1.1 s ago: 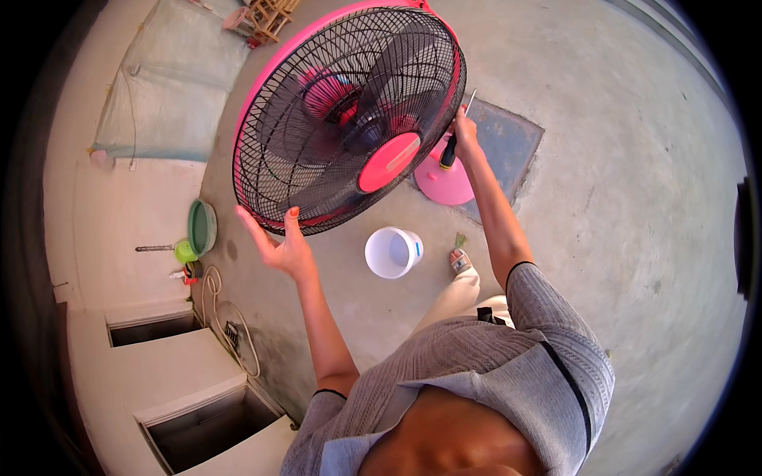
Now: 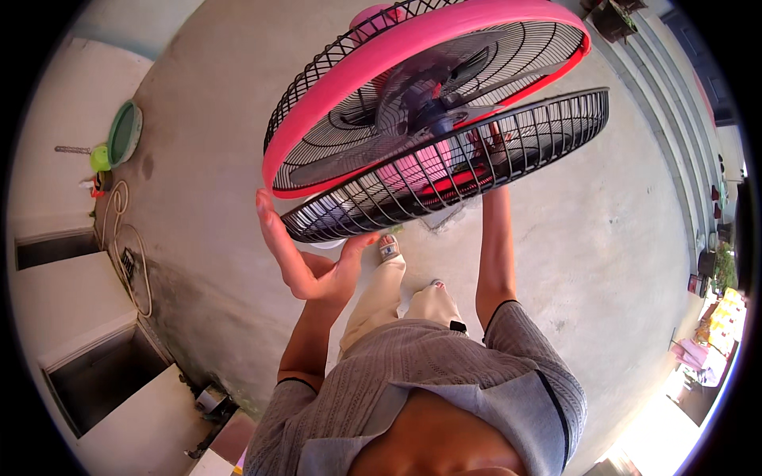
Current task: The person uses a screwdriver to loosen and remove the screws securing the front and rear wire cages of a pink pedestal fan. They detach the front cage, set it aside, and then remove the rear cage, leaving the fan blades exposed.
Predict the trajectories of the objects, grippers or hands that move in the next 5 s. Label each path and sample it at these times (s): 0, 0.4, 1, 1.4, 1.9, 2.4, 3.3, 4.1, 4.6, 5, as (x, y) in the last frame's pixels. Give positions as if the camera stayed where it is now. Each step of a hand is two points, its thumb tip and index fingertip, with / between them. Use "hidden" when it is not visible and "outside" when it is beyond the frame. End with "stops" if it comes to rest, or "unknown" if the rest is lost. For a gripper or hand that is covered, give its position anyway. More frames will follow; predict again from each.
black wire front fan cage with pink hub: (443, 173) (432, 183) (432, 185) (436, 184) (423, 192) (430, 193) (428, 137) (432, 137) (423, 137) (421, 132)
left hand: (355, 224)/(260, 214) (377, 256)/(266, 243) (389, 248)/(272, 239) (387, 242)/(270, 229) (353, 227)/(259, 227) (364, 222)/(259, 223) (342, 197)/(248, 179) (343, 198)/(244, 178) stops

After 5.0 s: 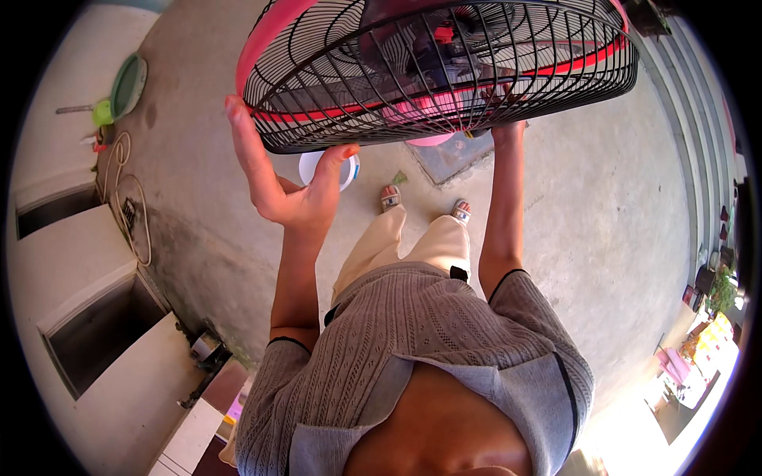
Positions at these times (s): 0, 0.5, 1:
black-handled screwdriver: (479, 129) (489, 136) (522, 117)
left hand: (347, 135)/(239, 105) (337, 130)/(232, 104) (322, 131)/(230, 104)
right hand: (514, 92)/(506, 86) (518, 95)/(500, 100) (560, 87)/(543, 83)

